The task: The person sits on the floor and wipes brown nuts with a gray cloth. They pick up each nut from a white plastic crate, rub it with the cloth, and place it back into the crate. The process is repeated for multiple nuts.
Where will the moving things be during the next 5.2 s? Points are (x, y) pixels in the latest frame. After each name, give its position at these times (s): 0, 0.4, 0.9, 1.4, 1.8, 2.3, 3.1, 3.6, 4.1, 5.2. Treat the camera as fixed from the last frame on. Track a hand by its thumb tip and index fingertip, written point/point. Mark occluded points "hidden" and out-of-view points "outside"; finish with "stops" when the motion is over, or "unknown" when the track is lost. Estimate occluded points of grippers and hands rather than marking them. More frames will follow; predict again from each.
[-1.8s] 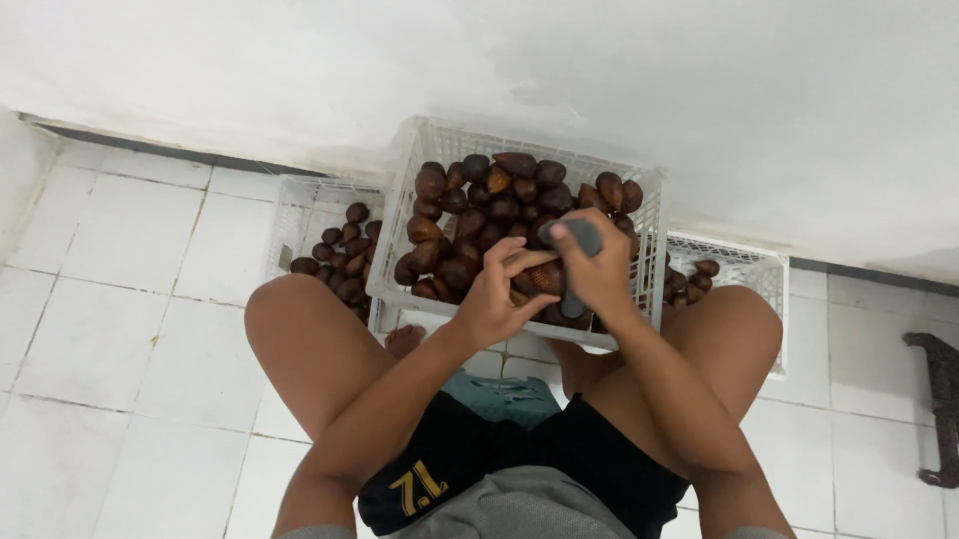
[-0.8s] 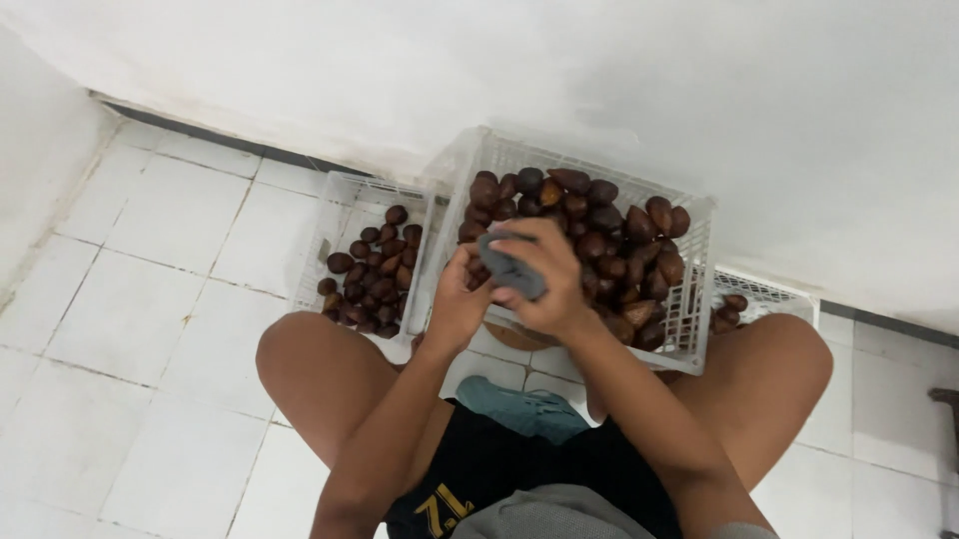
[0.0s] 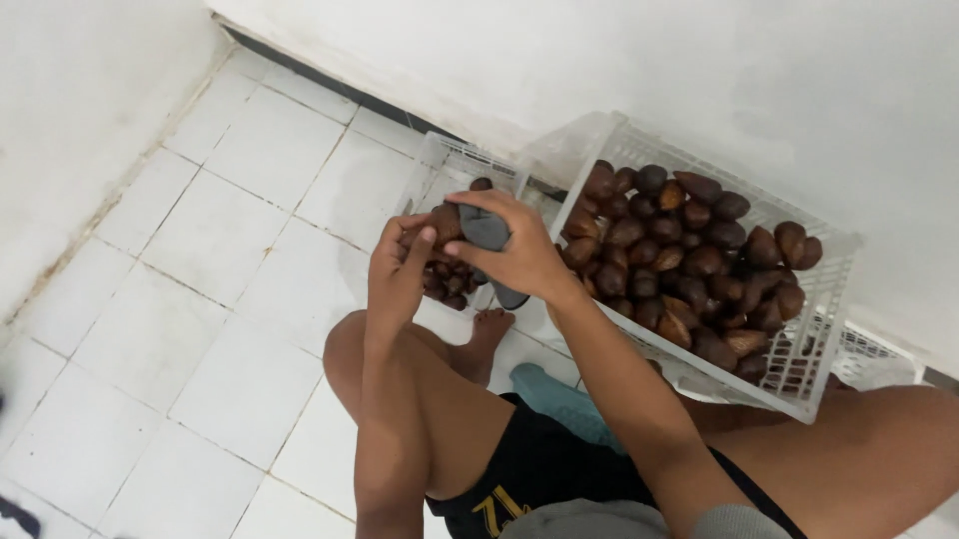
gray cloth: (485, 235) (465, 240) (440, 277) (440, 261) (440, 245) (534, 184) (855, 266) (958, 266) (922, 264) (768, 267)
brown nut (snake fruit): (444, 223) (428, 209) hidden hidden hidden hidden hidden hidden hidden hidden
left hand: (426, 228)/(429, 216) (388, 185)/(393, 164) (409, 163)/(397, 144) (426, 155)/(402, 138) (444, 155)/(433, 165) (556, 161)/(546, 140) (722, 271)/(720, 252) (727, 308)/(726, 277) (750, 286)/(751, 269) (753, 307)/(748, 291)
right hand: (445, 244)/(447, 194) (429, 216)/(443, 196) (435, 246)/(453, 258) (418, 234)/(435, 251) (425, 208)/(440, 228) (544, 153)/(560, 139) (859, 265)/(874, 252) outside (918, 265)/(953, 252) (819, 260)/(782, 299)

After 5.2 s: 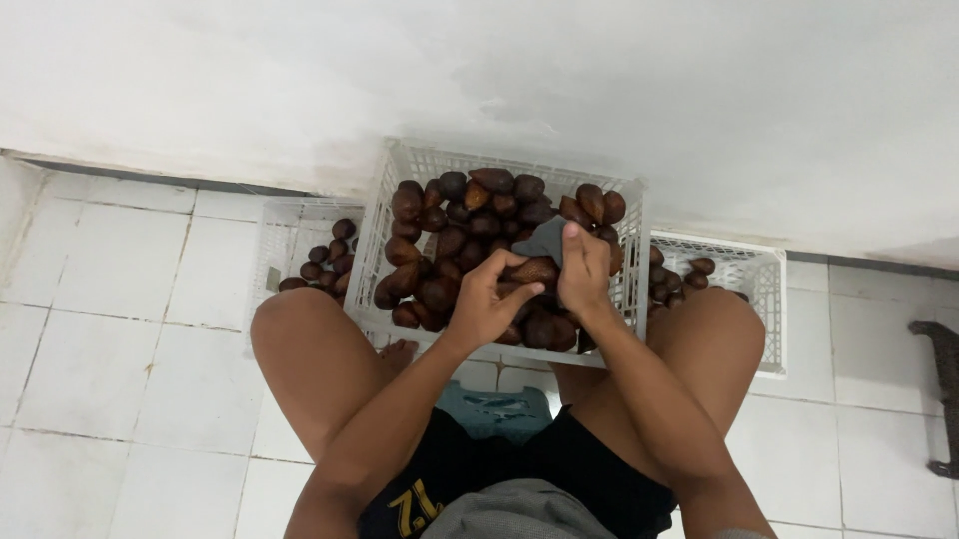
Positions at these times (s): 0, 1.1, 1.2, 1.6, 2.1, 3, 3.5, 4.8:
gray cloth: (544, 241) (545, 263) (550, 260) (528, 250) (543, 257) (544, 246) (534, 254) (557, 236)
brown nut (snake fruit): (533, 273) (530, 265) (529, 259) (504, 259) (521, 257) (532, 273) (529, 283) (528, 274)
left hand: (538, 285)/(530, 271) (528, 277)/(533, 255) (523, 271)/(524, 249) (521, 269)/(508, 249) (524, 266)/(519, 244) (531, 282)/(540, 247) (523, 289)/(539, 278) (531, 287)/(504, 262)
right hand: (580, 221)/(569, 266) (555, 225)/(528, 242) (564, 220)/(543, 233) (534, 274)/(535, 228) (557, 237)/(546, 214) (550, 217)/(538, 229) (540, 222)/(524, 233) (574, 242)/(561, 238)

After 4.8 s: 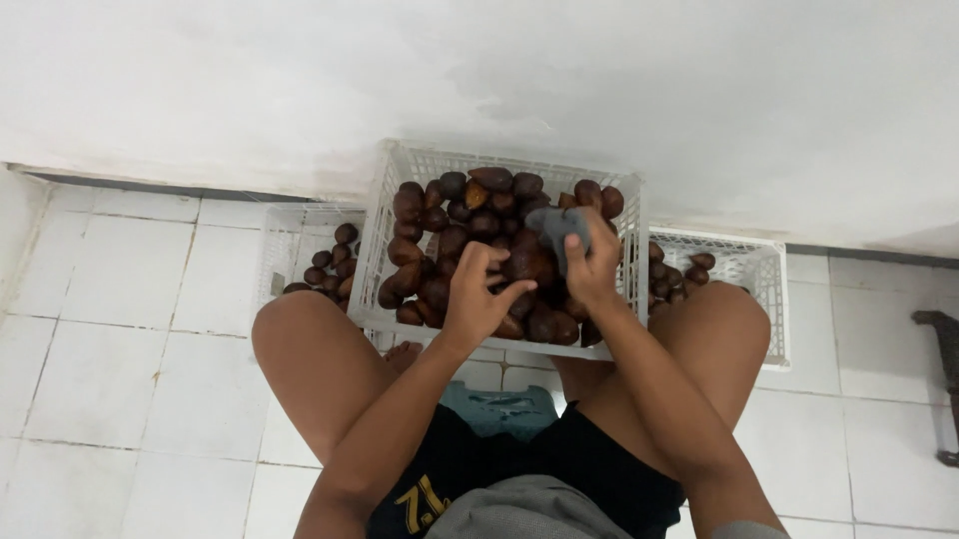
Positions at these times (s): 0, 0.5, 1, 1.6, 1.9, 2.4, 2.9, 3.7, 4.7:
gray cloth: (557, 229) (564, 238) (545, 248) (540, 254) (577, 228) (550, 263) (549, 263) (553, 246) (552, 253)
brown nut (snake fruit): (530, 268) (537, 278) (534, 286) (531, 286) (544, 274) (535, 291) (534, 279) (534, 285) (533, 270)
left hand: (534, 281)/(507, 257) (547, 295)/(520, 272) (548, 301)/(525, 281) (549, 300)/(521, 281) (553, 292)/(522, 273) (535, 283)/(527, 289) (551, 292)/(527, 268) (553, 301)/(532, 276) (545, 287)/(527, 263)
right hand: (575, 233)/(562, 231) (566, 220)/(571, 249) (530, 236)/(553, 265) (537, 239)/(548, 268) (585, 205)/(581, 240) (538, 254)/(546, 268) (565, 232)/(557, 233) (539, 231)/(556, 263) (563, 216)/(553, 223)

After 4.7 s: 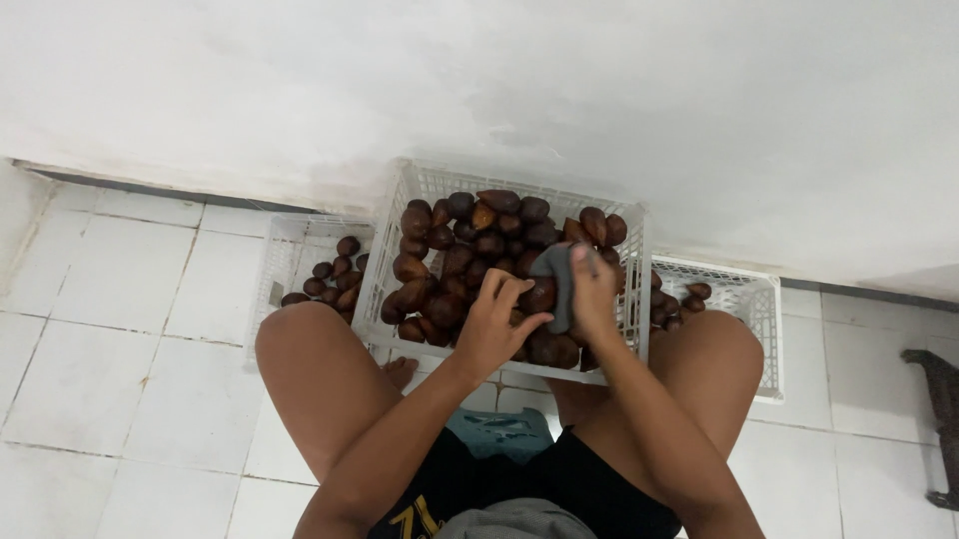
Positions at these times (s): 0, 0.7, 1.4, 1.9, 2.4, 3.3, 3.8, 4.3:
gray cloth: (556, 279) (554, 284) (622, 244) (555, 279) (553, 289) (553, 278) (587, 262) (581, 272)
brown nut (snake fruit): (538, 295) (532, 285) (520, 261) (537, 310) (536, 309) (547, 294) (532, 286) (540, 305)
left hand: (549, 312)/(532, 288) (544, 303)/(521, 276) (514, 274)/(506, 250) (533, 300)/(538, 306) (553, 307)/(555, 289) (542, 306)/(537, 278) (524, 294)/(518, 269) (530, 313)/(533, 292)
right hand: (569, 242)/(558, 249) (572, 246)/(561, 230) (665, 237)/(660, 217) (557, 257)/(554, 284) (553, 296)/(541, 274) (573, 240)/(548, 263) (621, 246)/(618, 232) (607, 248)/(587, 279)

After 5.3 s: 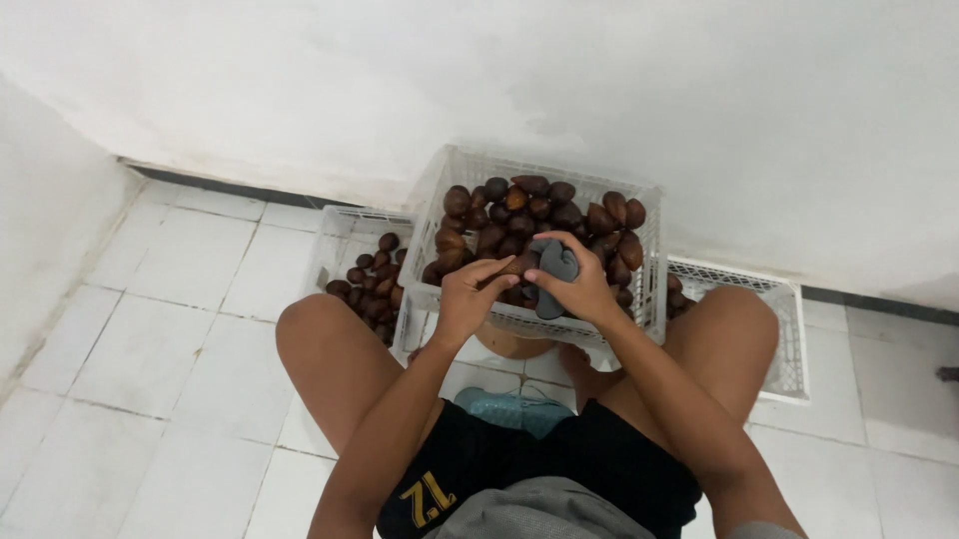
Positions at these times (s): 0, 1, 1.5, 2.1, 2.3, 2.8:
gray cloth: (554, 271) (353, 266) (361, 273) (353, 254) (360, 250) (345, 159)
brown nut (snake fruit): (521, 266) (328, 234) hidden hidden hidden hidden
left hand: (514, 272)/(513, 256) (241, 224)/(244, 210) (248, 207)/(243, 200) (246, 186)/(243, 181) (259, 183)/(255, 179) (361, 171)/(318, 141)
right hand: (527, 272)/(537, 237) (340, 238)/(347, 234) (319, 250)/(342, 269) (346, 257)/(363, 249) (344, 245)/(363, 225) (341, 163)/(328, 130)

